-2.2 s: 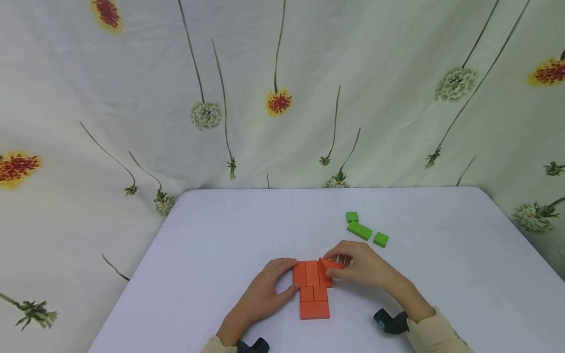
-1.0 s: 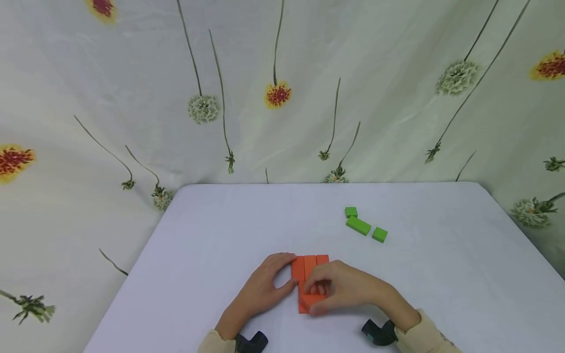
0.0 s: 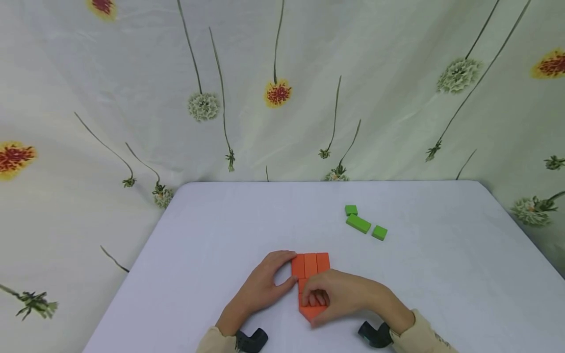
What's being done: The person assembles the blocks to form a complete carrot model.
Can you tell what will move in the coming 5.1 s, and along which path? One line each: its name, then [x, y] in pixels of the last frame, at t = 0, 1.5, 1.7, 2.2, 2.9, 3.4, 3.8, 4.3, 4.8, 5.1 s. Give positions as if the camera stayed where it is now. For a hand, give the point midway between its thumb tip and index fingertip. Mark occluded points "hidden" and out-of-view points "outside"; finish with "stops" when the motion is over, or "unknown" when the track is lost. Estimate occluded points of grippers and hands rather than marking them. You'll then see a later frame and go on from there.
long green block: [358, 224] [358, 224] [358, 224] [358, 223] [358, 223] [341, 229] [326, 235] [311, 243] [308, 247] [309, 247]
right hand: [298, 316] [327, 234] [337, 228] [349, 225] [351, 227] [335, 231] [320, 238] [306, 245] [303, 249] [303, 249]

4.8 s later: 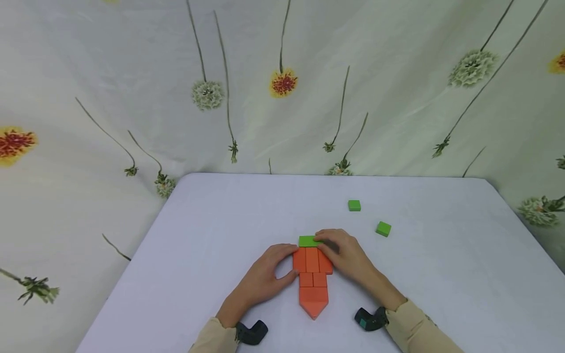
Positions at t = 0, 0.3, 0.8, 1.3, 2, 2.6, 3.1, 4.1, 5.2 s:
small green square block: [383, 228] [383, 228] [383, 228] [383, 228] [383, 228] [386, 227] [384, 227] [356, 224] [328, 231]
right hand: [305, 243] [305, 243] [310, 239] [328, 230] [356, 219] [365, 224] [367, 226] [342, 225] [314, 231]

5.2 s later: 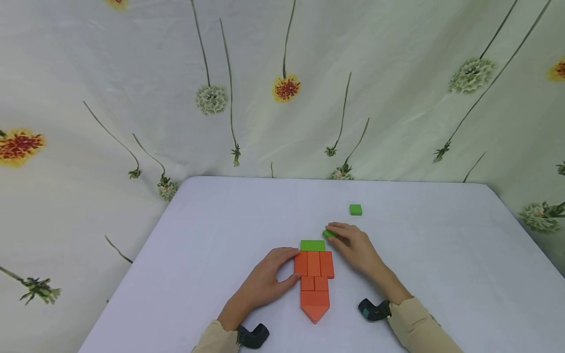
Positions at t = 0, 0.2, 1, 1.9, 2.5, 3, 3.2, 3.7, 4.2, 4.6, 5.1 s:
small green square block: [356, 210] [356, 210] [356, 210] [356, 210] [355, 209] [348, 210] [341, 212] [323, 218] [310, 226] [302, 233] hidden
right hand: [316, 234] [316, 236] [318, 233] [344, 207] [343, 209] [337, 211] [331, 213] [313, 221] [300, 229] [292, 235] unknown

